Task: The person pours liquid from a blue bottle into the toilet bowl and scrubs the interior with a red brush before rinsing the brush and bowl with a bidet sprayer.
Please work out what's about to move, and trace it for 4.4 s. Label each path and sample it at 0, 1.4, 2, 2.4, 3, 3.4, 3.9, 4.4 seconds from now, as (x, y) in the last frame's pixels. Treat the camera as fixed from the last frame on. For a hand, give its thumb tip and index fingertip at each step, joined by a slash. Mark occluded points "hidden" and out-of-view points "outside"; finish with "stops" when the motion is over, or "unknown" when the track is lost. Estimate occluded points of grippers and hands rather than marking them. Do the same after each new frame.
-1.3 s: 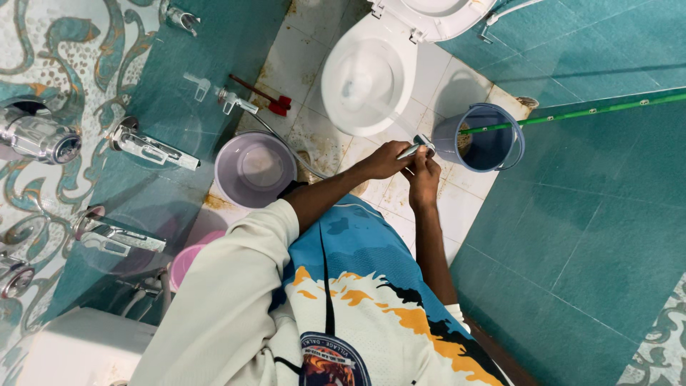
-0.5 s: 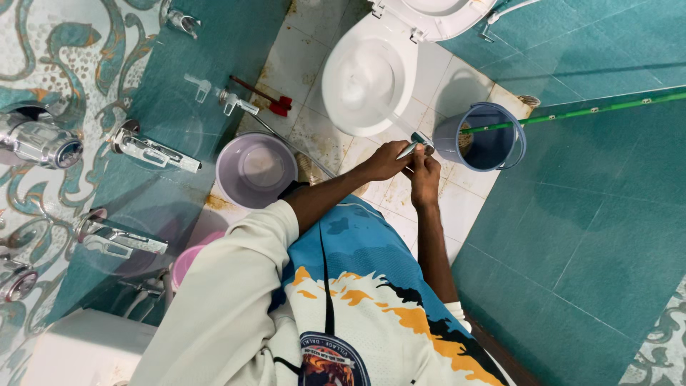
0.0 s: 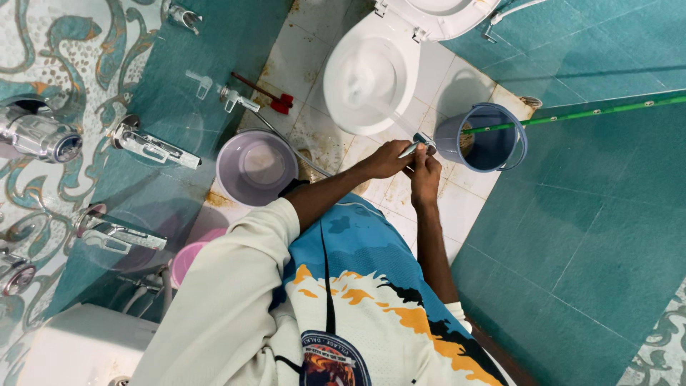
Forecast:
right hand: (423, 146)/(406, 158) (428, 149)/(411, 161) (423, 152)/(407, 164) stops

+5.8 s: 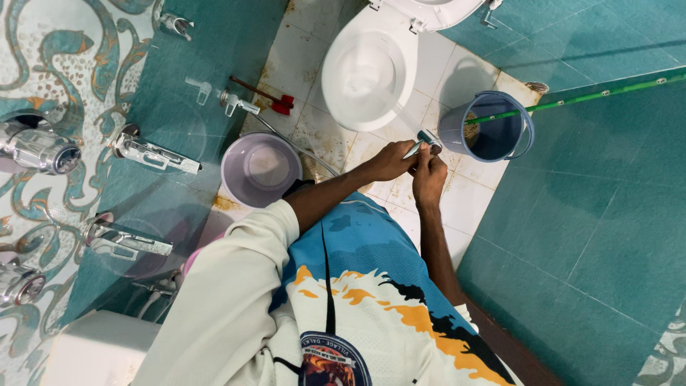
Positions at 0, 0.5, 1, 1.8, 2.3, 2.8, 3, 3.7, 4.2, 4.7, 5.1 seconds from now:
chrome bidet sprayer: (421, 143) (421, 143) (421, 145) (421, 142) (421, 142) (420, 144) (419, 148) (420, 144) (429, 142) (441, 144) (429, 147)
left hand: (424, 155)/(417, 161) (421, 157)/(413, 161) (422, 158)/(417, 163) (423, 155)/(418, 160) (422, 158)/(415, 161) (423, 159)/(420, 162) (422, 161)/(415, 167) (417, 160)/(405, 158) (424, 157)/(414, 156) (438, 160)/(428, 157) (431, 161)/(417, 164)
right hand: (425, 145)/(413, 166) (425, 146)/(412, 166) (424, 146)/(413, 169) (424, 145)/(413, 168) (423, 146)/(412, 168) (423, 147)/(413, 171) (422, 148)/(413, 171) (424, 149)/(410, 164) (428, 149)/(414, 164) (439, 152)/(425, 161) (431, 152)/(418, 170)

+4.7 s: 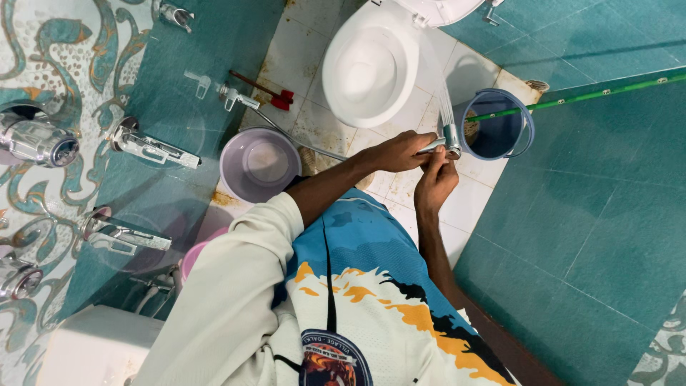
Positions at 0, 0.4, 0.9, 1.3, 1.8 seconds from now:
chrome bidet sprayer: (443, 140) (430, 143) (430, 143) (417, 144) (430, 140)
left hand: (439, 157)/(429, 153) (432, 158)/(418, 161) (425, 159)/(417, 158) (420, 156)/(410, 162) (430, 154)/(437, 149)
right hand: (441, 149)/(426, 158) (432, 148)/(419, 167) (432, 149)/(419, 166) (424, 145)/(411, 162) (427, 143)/(420, 166)

